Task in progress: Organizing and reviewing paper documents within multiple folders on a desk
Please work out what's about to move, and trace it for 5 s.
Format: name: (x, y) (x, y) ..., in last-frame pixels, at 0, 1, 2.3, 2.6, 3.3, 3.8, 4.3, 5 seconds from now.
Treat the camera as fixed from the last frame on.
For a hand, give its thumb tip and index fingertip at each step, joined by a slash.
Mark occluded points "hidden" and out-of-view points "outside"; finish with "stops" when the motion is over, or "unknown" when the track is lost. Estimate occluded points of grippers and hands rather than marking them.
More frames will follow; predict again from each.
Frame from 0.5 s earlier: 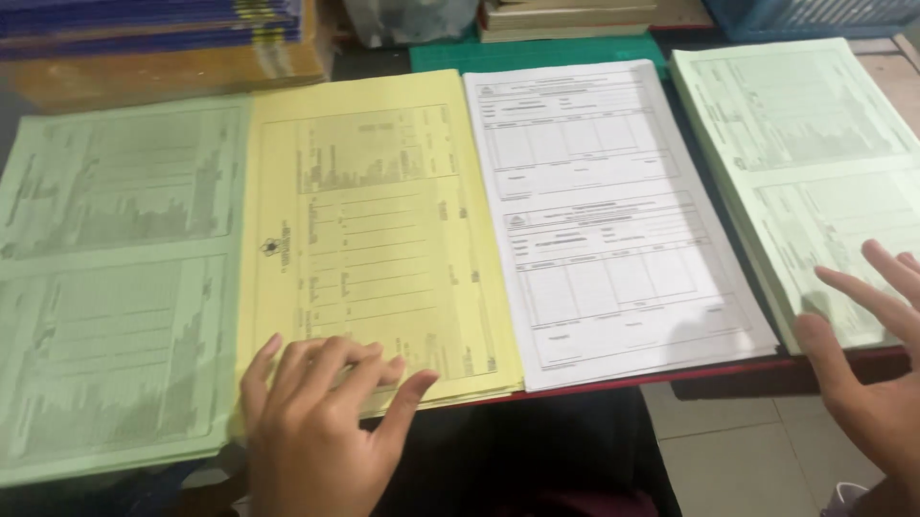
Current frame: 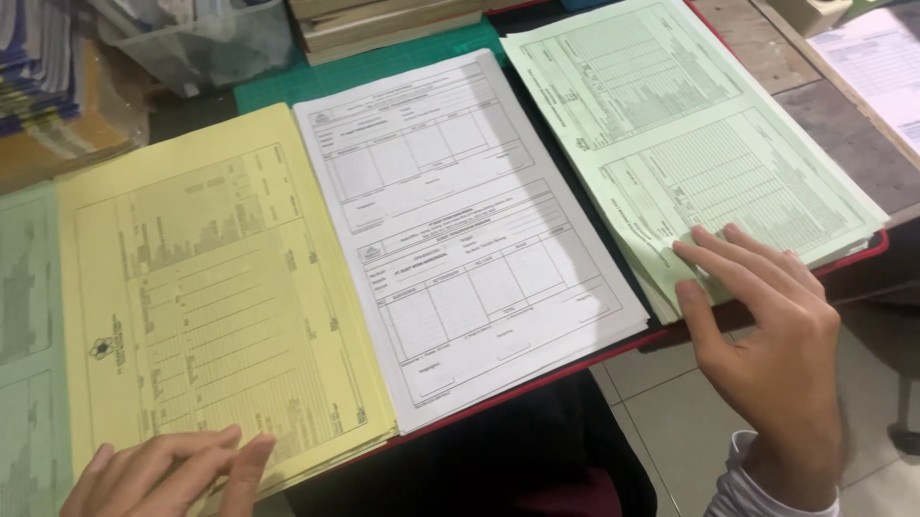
light green printed form sheet: (687, 141) (498, 294) outside outside outside outside outside outside
left hand: (272, 444)/(242, 447) (431, 411)/(464, 392) outside outside outside outside outside outside
right hand: (684, 282)/(674, 253) (514, 486)/(526, 409) outside outside outside outside outside outside

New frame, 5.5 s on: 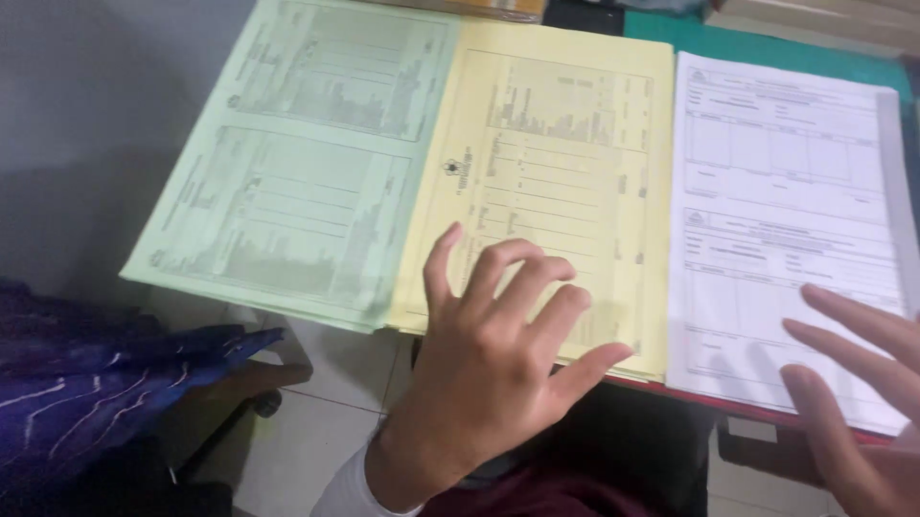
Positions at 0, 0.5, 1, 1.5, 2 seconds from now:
white sheet with dense printed table: hidden outside outside outside (892, 239)
left hand: (634, 347)/(576, 313) (693, 359)/(665, 325) (685, 365)/(657, 331) (685, 367)/(654, 323) (747, 373)/(800, 292)
right hand: (794, 369)/(788, 324) outside outside outside (883, 368)/(827, 343)

